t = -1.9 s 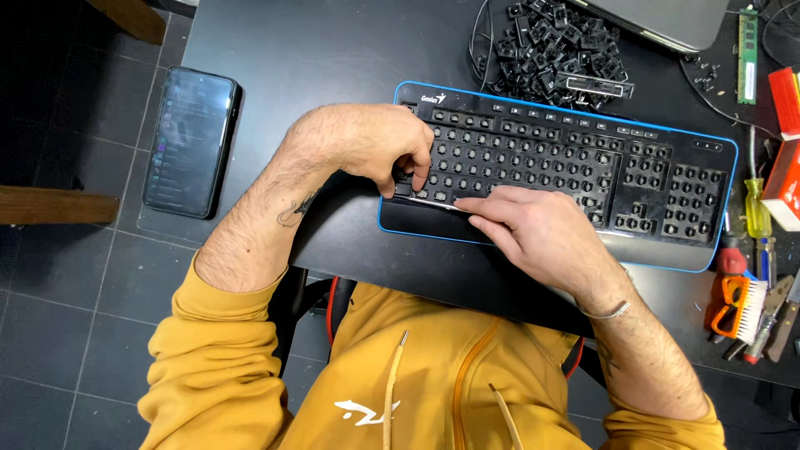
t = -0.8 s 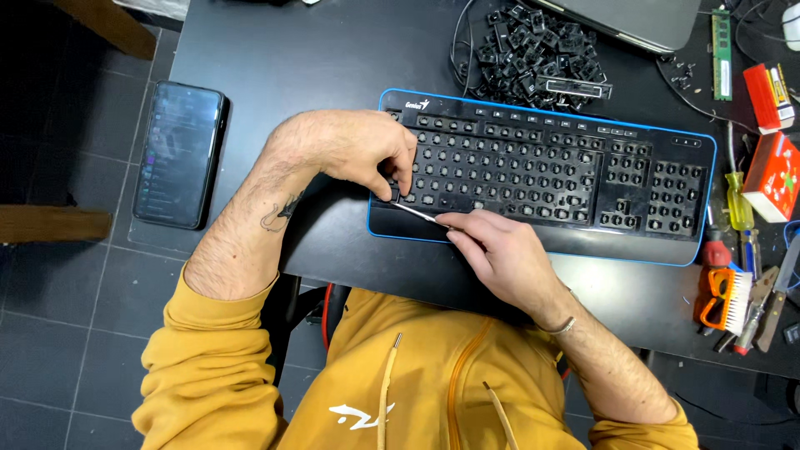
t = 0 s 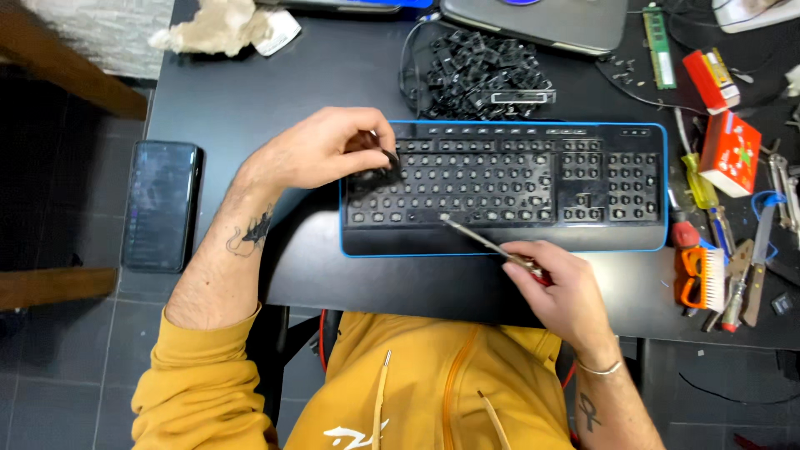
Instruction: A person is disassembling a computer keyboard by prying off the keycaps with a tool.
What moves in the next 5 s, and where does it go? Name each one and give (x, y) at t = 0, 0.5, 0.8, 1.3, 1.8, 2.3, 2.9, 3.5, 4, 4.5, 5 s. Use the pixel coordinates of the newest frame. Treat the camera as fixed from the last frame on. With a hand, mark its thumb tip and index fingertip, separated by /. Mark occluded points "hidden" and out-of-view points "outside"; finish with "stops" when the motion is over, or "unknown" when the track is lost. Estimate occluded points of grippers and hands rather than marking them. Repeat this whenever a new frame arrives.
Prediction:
black keyboard with blue trim: (502, 186) (502, 186) (502, 186) (502, 186) (499, 194) (483, 201) (488, 210) stops
red-handled flat screwdriver: (502, 252) (559, 247) (547, 243) (556, 250) (574, 232) (560, 249) (493, 196) (482, 173) (451, 157) (462, 161) (459, 167)
small black media keycap: hidden hidden hidden hidden (468, 133) (468, 133) (468, 133) (427, 146) stops
left hand: (387, 163)/(390, 155) (417, 95)/(424, 88) (456, 65)/(468, 58) (442, 112)/(458, 106) (414, 148)/(448, 128) (411, 160)/(428, 139) (409, 146)/(435, 152) (415, 160)/(438, 158) stops
right hand: (509, 264)/(501, 247) (548, 261)/(564, 234) (547, 256)/(553, 244) (555, 259)/(576, 219) (576, 235)/(580, 219) (560, 256)/(563, 236) (500, 209)/(498, 189) (497, 192)/(483, 174) (482, 182)/(475, 191) (492, 177)/(490, 183) (489, 191)/(475, 178)

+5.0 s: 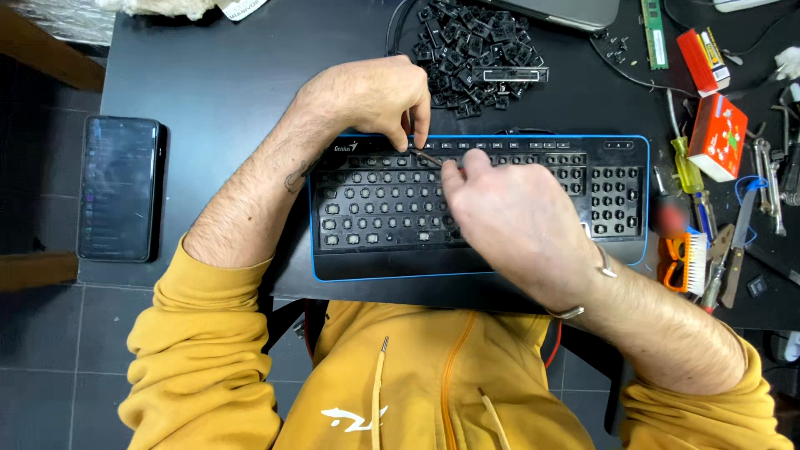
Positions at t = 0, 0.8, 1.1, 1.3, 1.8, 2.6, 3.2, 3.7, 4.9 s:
red-handled flat screwdriver: (442, 165) (481, 208) (503, 212) (516, 214) (527, 214) (482, 178) (467, 152) (477, 179) (510, 209)
small black media keycap: (411, 145) (415, 139) (428, 116) hidden hidden hidden hidden hidden hidden
left hand: (398, 148)/(419, 148) (400, 141)/(412, 143) (416, 123)/(420, 118) (432, 58)/(438, 50) (436, 122)/(451, 117) (418, 149)/(440, 141) (418, 144)/(434, 142) (418, 148)/(437, 145) (451, 79)/(449, 69)
right hand: (474, 192)/(460, 176) (502, 227)/(485, 201) (514, 234)/(509, 218) (524, 234)/(519, 218) (530, 225)/(531, 215) (491, 192)/(485, 180) (469, 155)/(497, 173) (482, 203)/(487, 182) (515, 226)/(513, 212)

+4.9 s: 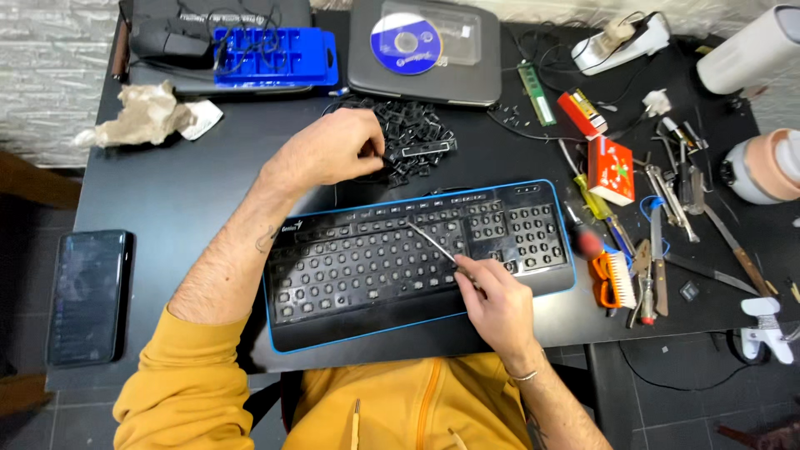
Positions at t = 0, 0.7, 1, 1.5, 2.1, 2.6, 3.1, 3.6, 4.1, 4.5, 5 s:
red-handled flat screwdriver: (451, 259) (442, 241) (429, 233) (415, 211) (426, 236) (436, 257) (451, 262) (450, 263) (453, 235) (441, 232) (408, 209)
small black media keycap: (380, 211) (383, 206) (378, 212) (381, 209) (381, 210) (381, 208) (377, 134) hidden hidden hidden hidden
left hand: (380, 160)/(378, 152) (376, 211)/(390, 204) (373, 217)/(387, 211) (373, 217)/(388, 210) (374, 216)/(391, 210) (379, 217)/(388, 211) (373, 144)/(378, 128) (360, 154)/(385, 135) (392, 209)/(402, 201) (390, 214)/(405, 205) (391, 213)/(400, 208)
right hand: (459, 273)/(454, 261) (448, 251)/(445, 242) (437, 243)/(432, 235) (425, 216)/(437, 226) (437, 257)/(431, 236) (446, 273)/(441, 256) (459, 277)/(454, 265) (459, 276)/(455, 265) (460, 244)/(454, 237) (452, 240)/(443, 231) (442, 225)/(438, 232)

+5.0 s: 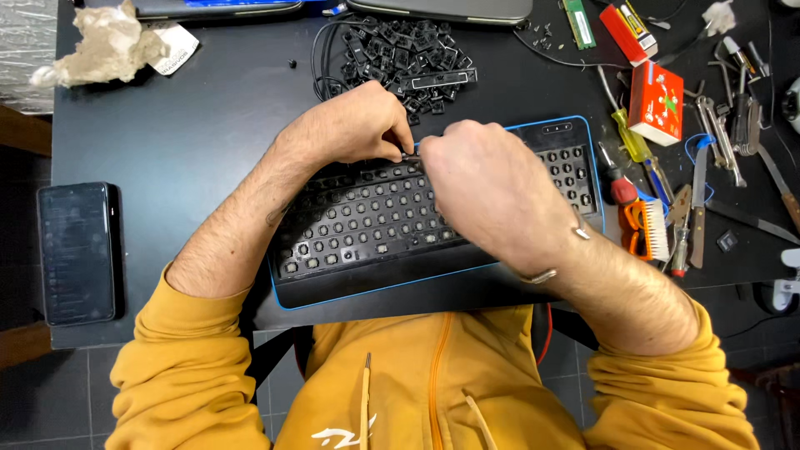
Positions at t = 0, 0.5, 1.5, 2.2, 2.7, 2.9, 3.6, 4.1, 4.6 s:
red-handled flat screwdriver: (419, 155) (455, 191) (505, 192) (470, 172) (447, 155) (451, 160) (481, 201) (491, 201) (490, 201)
left hand: (398, 159)/(409, 153) (398, 157)/(411, 153) (364, 66)/(381, 54) (410, 154)/(425, 146) (415, 150)/(423, 146) (415, 150)/(423, 146) (415, 151)/(420, 145) (413, 148)/(415, 142) (367, 47)/(389, 39)
right hand: (457, 173)/(452, 181) (465, 208)/(463, 193) (514, 205)/(512, 193) (480, 185)/(474, 174) (473, 161)/(463, 169) (469, 167)/(463, 179) (488, 221)/(484, 203) (497, 220)/(497, 205) (497, 220)/(495, 205)

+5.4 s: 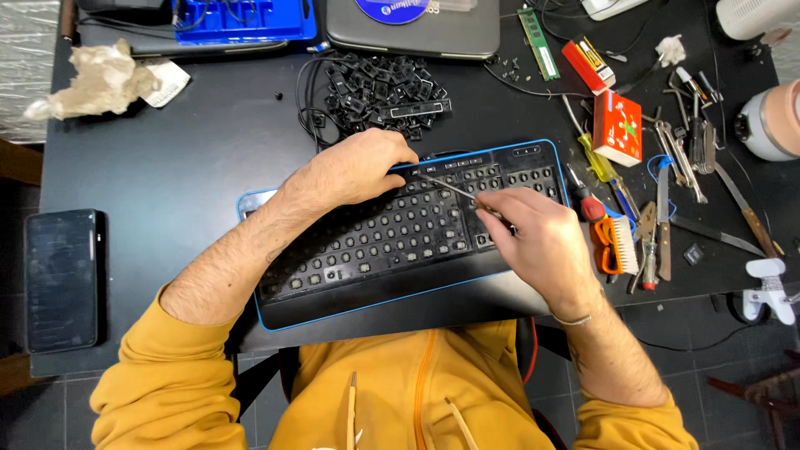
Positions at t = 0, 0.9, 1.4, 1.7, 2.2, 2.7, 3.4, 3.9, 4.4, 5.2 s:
red-handled flat screwdriver: (475, 199) (453, 188) (468, 203) (465, 212) (479, 216) (527, 226) (527, 228) (510, 221) (477, 196) (479, 200)
small black media keycap: (415, 171) (414, 171) (412, 173) (410, 169) (390, 143) hidden hidden hidden hidden hidden
left hand: (404, 180)/(413, 165) (405, 184)/(420, 168) (406, 183)/(420, 168) (407, 172)/(417, 168) (384, 146)/(385, 141) (391, 172)/(399, 143) (389, 211)/(411, 172) (394, 218)/(415, 170) (415, 194)/(423, 178) (417, 185)/(430, 175)
right hand: (480, 207)/(473, 200) (462, 197)/(463, 193) (473, 217)/(471, 209) (472, 225)/(471, 217) (487, 228)/(489, 222) (529, 235)/(531, 223) (532, 231)/(532, 224) (515, 227)/(511, 219) (488, 204)/(481, 198) (490, 213)/(487, 210)

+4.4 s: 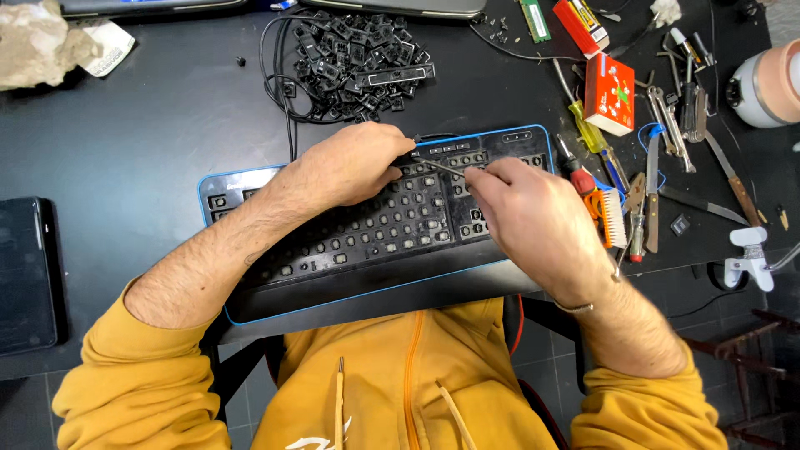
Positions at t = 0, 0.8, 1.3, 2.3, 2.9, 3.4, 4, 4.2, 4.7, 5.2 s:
red-handled flat screwdriver: (465, 175) (467, 180) (505, 200) (521, 199) (520, 196) (519, 190) (496, 172) (486, 166) (497, 168) (493, 175)
left hand: (398, 173)/(407, 155) (400, 163)/(414, 151) (411, 161)/(412, 155) (325, 22)/(335, 24) (334, 41)/(336, 50) (379, 65)/(387, 55) (425, 155)/(435, 144) stops
right hand: (476, 185)/(469, 177) (479, 193)/(475, 189) (513, 210)/(512, 205) (530, 212)/(532, 201) (532, 208)/(533, 198) (533, 200)/(530, 191) (506, 184)/(497, 174) (500, 179)/(486, 166) (507, 181)/(495, 168) (508, 196)/(501, 185)

